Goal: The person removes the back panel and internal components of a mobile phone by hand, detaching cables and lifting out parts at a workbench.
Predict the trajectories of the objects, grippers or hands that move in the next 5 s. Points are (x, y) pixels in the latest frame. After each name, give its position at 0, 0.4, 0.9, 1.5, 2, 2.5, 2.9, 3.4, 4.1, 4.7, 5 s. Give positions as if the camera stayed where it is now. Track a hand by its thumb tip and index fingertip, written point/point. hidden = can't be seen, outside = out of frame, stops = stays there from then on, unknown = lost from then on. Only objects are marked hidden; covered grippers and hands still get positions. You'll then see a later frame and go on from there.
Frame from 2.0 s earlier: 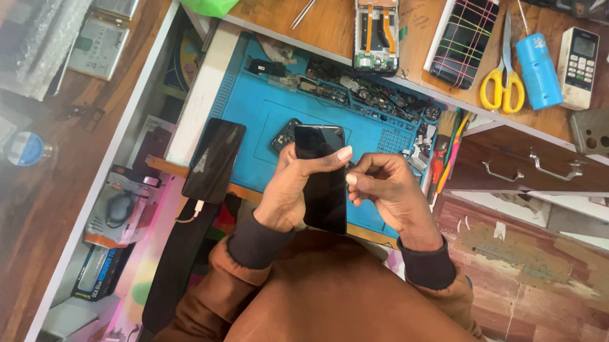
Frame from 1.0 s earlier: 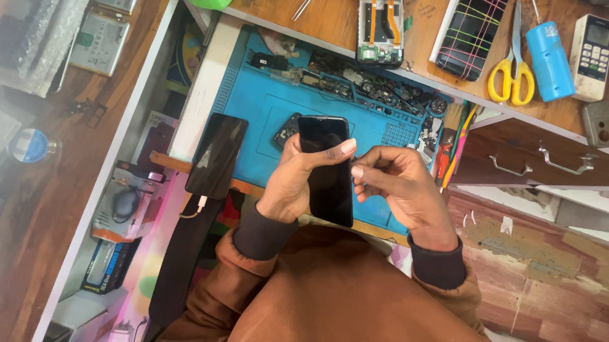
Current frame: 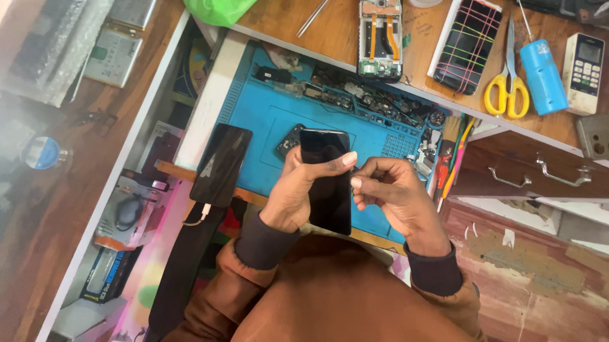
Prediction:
backless smartphone with white battery: (327, 181) (328, 182) (327, 183) (330, 181) (328, 182) (311, 187) (295, 202) (294, 212) (291, 207) (297, 177) (289, 174)
left hand: (351, 158)/(341, 159) (351, 157)/(338, 158) (349, 159)/(339, 159) (354, 159)/(342, 156) (352, 160)/(342, 157) (330, 164)/(325, 162) (309, 180)/(303, 179) (307, 190)/(303, 187) (297, 178)/(300, 172) (264, 124)/(324, 115) (258, 121)/(315, 113)
right hand: (357, 182)/(361, 186) (356, 182)/(361, 187) (356, 185)/(358, 188) (359, 184)/(361, 188) (356, 185)/(359, 189) (337, 189)/(340, 192) (318, 201)/(321, 205) (316, 208)/(323, 214) (317, 203)/(316, 209) (347, 200)/(342, 202) (340, 262)/(321, 249)

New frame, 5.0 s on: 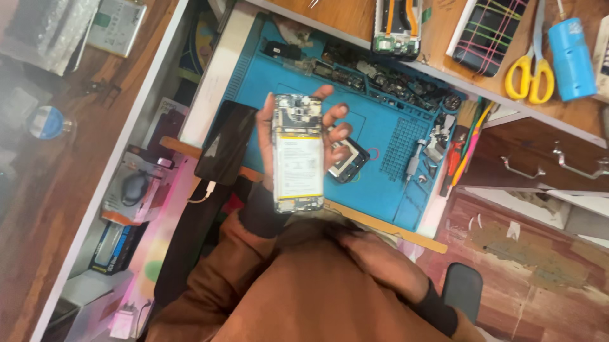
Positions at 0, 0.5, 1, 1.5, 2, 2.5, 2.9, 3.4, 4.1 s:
backless smartphone with white battery: (298, 154) (306, 154) (289, 161) (291, 164) (287, 161) (287, 158) stops
phone chassis with orange flex cables: (397, 22) (397, 22) (397, 22) (397, 22) (397, 22) outside outside outside outside
left hand: (267, 96)/(328, 89) (269, 95)/(339, 90) (246, 110)/(303, 94) (252, 120)/(302, 109) (249, 115)/(300, 105) (251, 114)/(300, 104) stops
right hand: (345, 246)/(326, 232) (364, 205)/(360, 195) (352, 167)/(346, 151) (396, 113)/(406, 98) (375, 26)/outside (395, 33)/(438, 9) (402, 36)/(439, 15) (419, 27)/(452, 1) (406, 31)/(443, 10)

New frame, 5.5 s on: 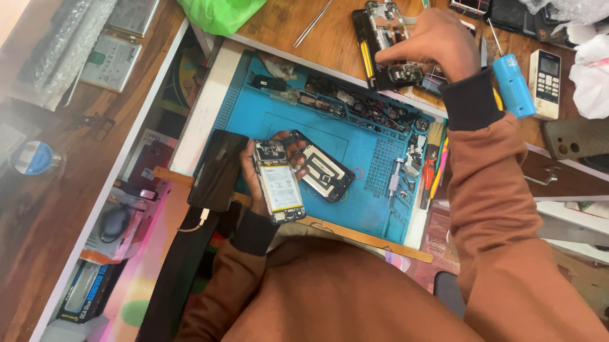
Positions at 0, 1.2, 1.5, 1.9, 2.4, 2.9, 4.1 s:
backless smartphone with white battery: (278, 181) (278, 180) (287, 183) (296, 184) (317, 210) (303, 222) (298, 215)
phone chassis with orange flex cables: (394, 43) (396, 43) (394, 42) (411, 34) (325, 132) (306, 164) (301, 161)
black phone back cover: (367, 49) (367, 49) (367, 49) (367, 49) (367, 49) (367, 49) (379, 45)
left hand: (248, 142)/(286, 136) (248, 142)/(286, 135) (258, 142)/(296, 135) (274, 144)/(293, 129) (308, 152)/(337, 154) (309, 161)/(322, 160) (292, 157)/(317, 162)
right hand: (383, 58)/(422, 58) (387, 61)/(410, 52) (386, 62)/(407, 52) (402, 54)/(428, 40) (329, 177)/(347, 123) (362, 107)/(394, 89) (366, 87)/(403, 62)

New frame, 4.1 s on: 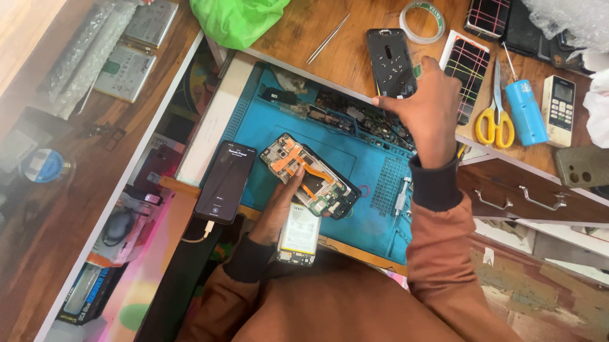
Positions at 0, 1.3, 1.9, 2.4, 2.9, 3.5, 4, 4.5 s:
phone chassis with orange flex cables: (306, 175) (302, 176) (301, 176) (308, 177) (326, 178) (332, 170) (335, 170) (326, 173)
black phone back cover: (391, 64) (345, 52) (336, 59) stops
yellow-edged phone battery: hidden (395, 76) (395, 76) (394, 68) (374, 128) (359, 174) (350, 181) (343, 183)
left hand: (297, 169)/(322, 175) (294, 172)/(322, 179) (296, 173)/(321, 178) (303, 178)/(324, 187) (325, 195)/(334, 193) (337, 193)/(344, 181) (336, 192)/(345, 183) (320, 192)/(329, 188)
right hand: (375, 102)/(414, 79) (320, 78)/(355, 71) (411, 67)/(426, 61) (415, 53)/(421, 58) (407, 118)/(400, 113) (382, 159)/(380, 154) (371, 170)/(370, 166) (362, 170)/(361, 160)

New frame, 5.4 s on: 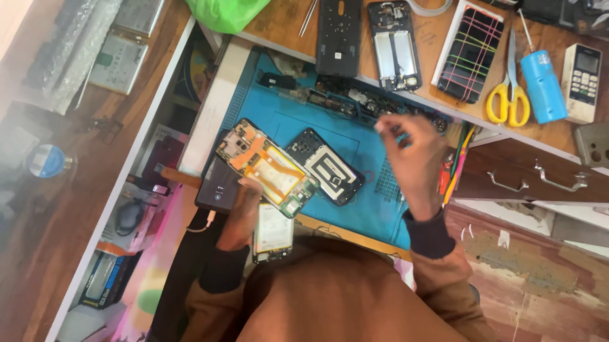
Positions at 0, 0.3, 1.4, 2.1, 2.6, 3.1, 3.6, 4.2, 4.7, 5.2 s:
backless smartphone with white battery: (273, 228) (291, 227) (304, 219) (303, 230) (298, 231) (299, 232) (303, 233) stops
phone chassis with orange flex cables: (267, 168) (292, 168) (316, 159) (325, 169) (325, 172) stops
yellow-edged phone battery: (276, 175) (299, 174) (323, 166) (329, 178) (329, 181) stops
left hand: (249, 178)/(274, 165) (276, 176)/(293, 172) (323, 167)/(338, 169) (333, 178)/(340, 160) (332, 181)/(340, 166) (338, 181)/(342, 170) (338, 182)/(343, 168) (336, 182)/(343, 174) (328, 180)/(337, 162) (334, 180)/(341, 168)
right hand: (379, 124)/(383, 118) (397, 75)/(412, 65) (339, 177)/(336, 164) (324, 160)/(330, 118) (325, 159)/(327, 129) (326, 159)/(329, 132) (330, 160)/(329, 136) (336, 158)/(329, 133) stops

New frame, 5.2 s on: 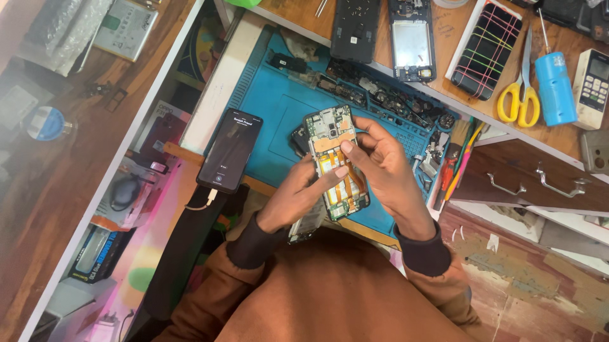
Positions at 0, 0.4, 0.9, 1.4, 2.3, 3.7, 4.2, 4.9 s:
backless smartphone with white battery: (306, 223) (306, 225) (304, 226) (303, 227) (303, 227) (311, 230) (308, 234) (309, 237)
left hand: (343, 170)/(349, 158) (342, 174)/(347, 164) (342, 172)/(350, 165) (346, 174)/(352, 168) (347, 181)/(351, 172) (349, 182)/(356, 168) (354, 185)/(358, 169) (362, 194)/(360, 175)
right hand: (346, 145)/(342, 122) (346, 147)/(341, 127) (347, 151)/(344, 127) (336, 155)/(342, 125) (335, 161)/(341, 125) (338, 160)/(343, 127) (357, 156)/(347, 127) (353, 156)/(349, 132)

